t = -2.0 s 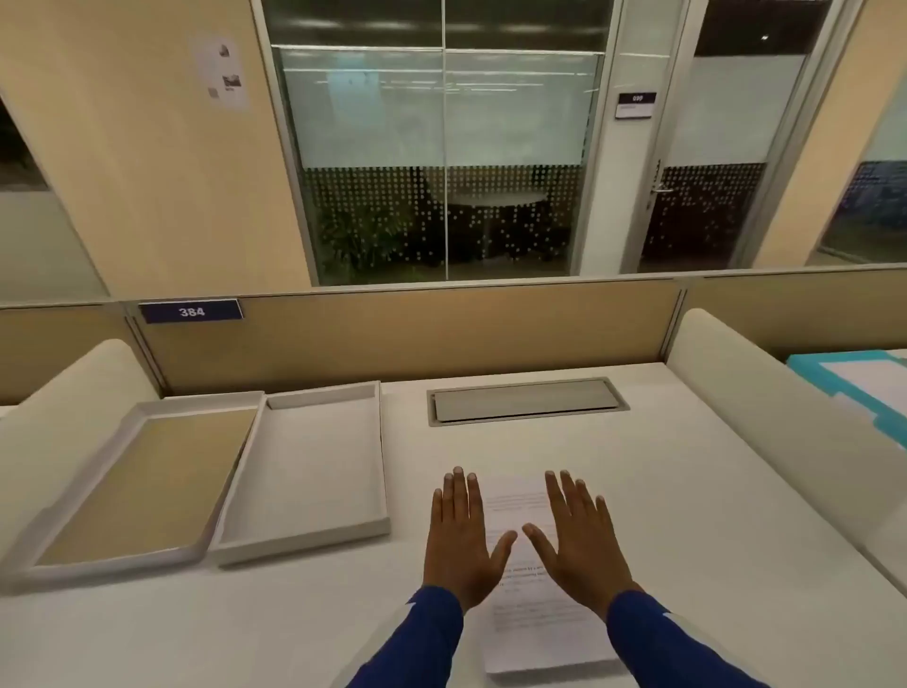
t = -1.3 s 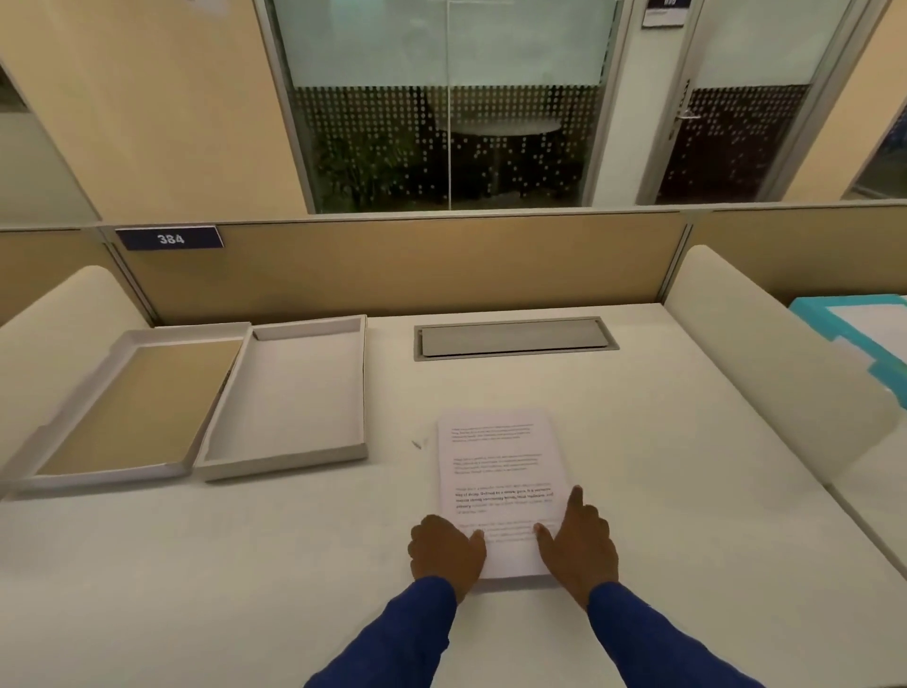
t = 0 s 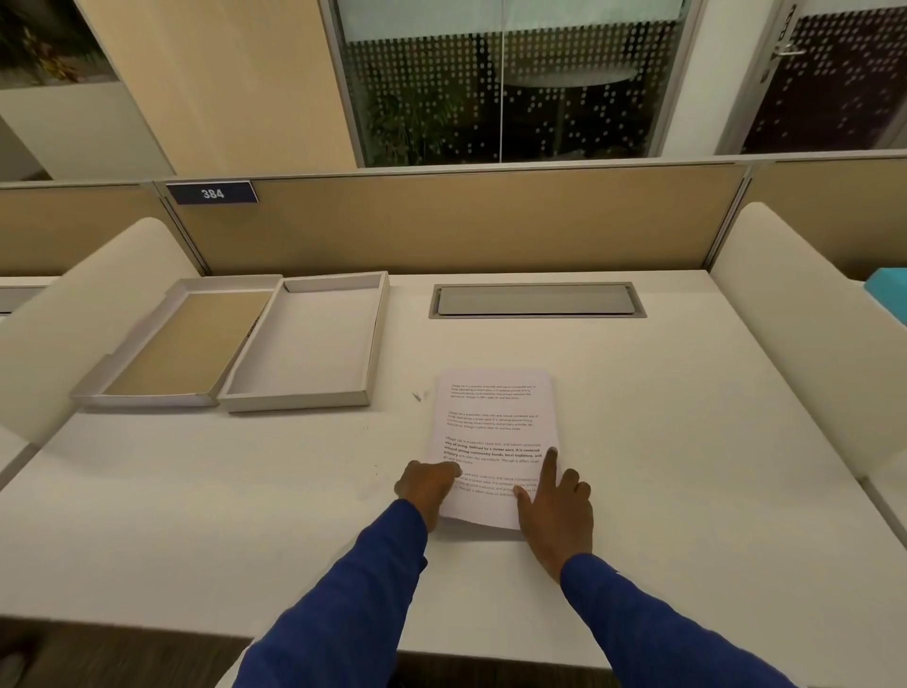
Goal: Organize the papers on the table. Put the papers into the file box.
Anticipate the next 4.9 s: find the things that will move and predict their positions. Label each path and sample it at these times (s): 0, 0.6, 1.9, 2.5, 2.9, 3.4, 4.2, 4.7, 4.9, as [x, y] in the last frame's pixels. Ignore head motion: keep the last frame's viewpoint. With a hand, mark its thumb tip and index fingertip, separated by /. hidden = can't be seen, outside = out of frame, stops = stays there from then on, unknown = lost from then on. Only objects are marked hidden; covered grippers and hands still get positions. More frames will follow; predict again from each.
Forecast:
stack of printed papers: [493, 444] [496, 442] [511, 377] [512, 379] [511, 381] [513, 370] [507, 395] [485, 402] [452, 408]
left hand: [460, 470]/[442, 472] [468, 443]/[442, 455] [457, 417]/[452, 391] [424, 314]/[451, 325] [421, 314]/[453, 319] [423, 296]/[459, 306] [461, 399]/[450, 381] [446, 419]/[439, 409] [413, 416]/[410, 409]
right hand: [521, 480]/[558, 444] [520, 478]/[562, 441] [551, 395]/[547, 375] [589, 312]/[563, 314] [588, 309]/[559, 308] [589, 302]/[563, 296] [543, 412]/[550, 386] [525, 408]/[526, 389] [493, 410]/[494, 395]

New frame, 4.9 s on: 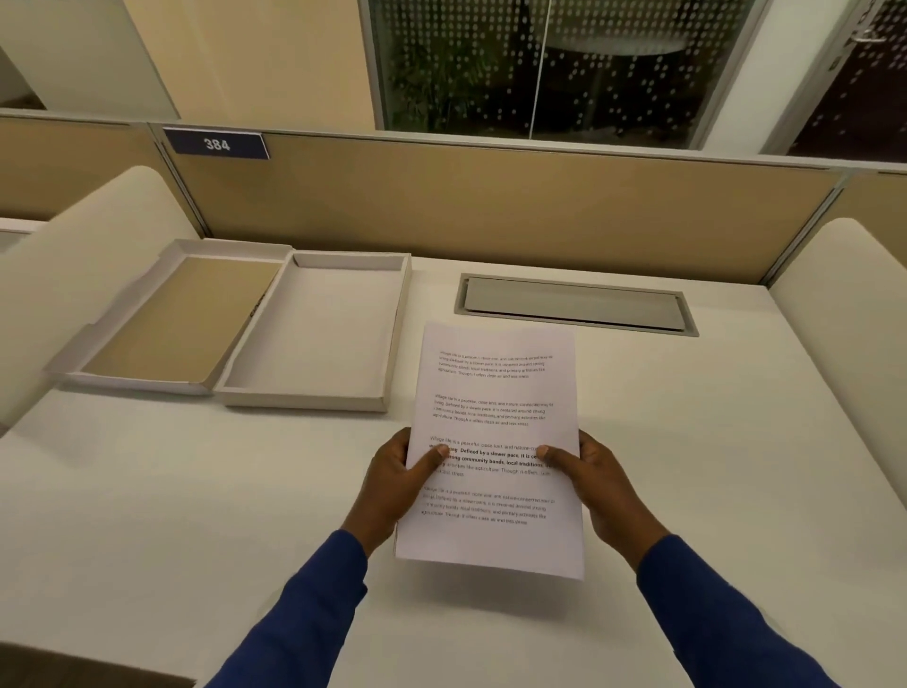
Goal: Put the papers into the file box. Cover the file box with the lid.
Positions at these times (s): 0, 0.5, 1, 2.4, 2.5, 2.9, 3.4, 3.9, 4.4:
stack of printed papers: [495, 447] [349, 362] [299, 308] [282, 314] [282, 314] [282, 314] [282, 314] hidden hidden
green and white file box lid: [180, 318] [180, 318] [180, 318] [180, 318] [180, 318] [161, 311] [202, 241] [306, 305] [318, 325]
left hand: [445, 446]/[440, 435] [309, 409]/[312, 375] [270, 346]/[277, 327] [162, 358]/[142, 370] [158, 365]/[137, 387] [153, 373]/[128, 368] [172, 339]/[134, 310] [241, 383]/[214, 334] [239, 368]/[198, 337]
right hand: [539, 450]/[539, 428] [398, 361]/[405, 355] [347, 331]/[352, 328] [373, 366]/[390, 353] [372, 369]/[384, 358] [362, 378]/[373, 366] [344, 356]/[382, 343] [340, 308]/[353, 327] [357, 379]/[369, 386]

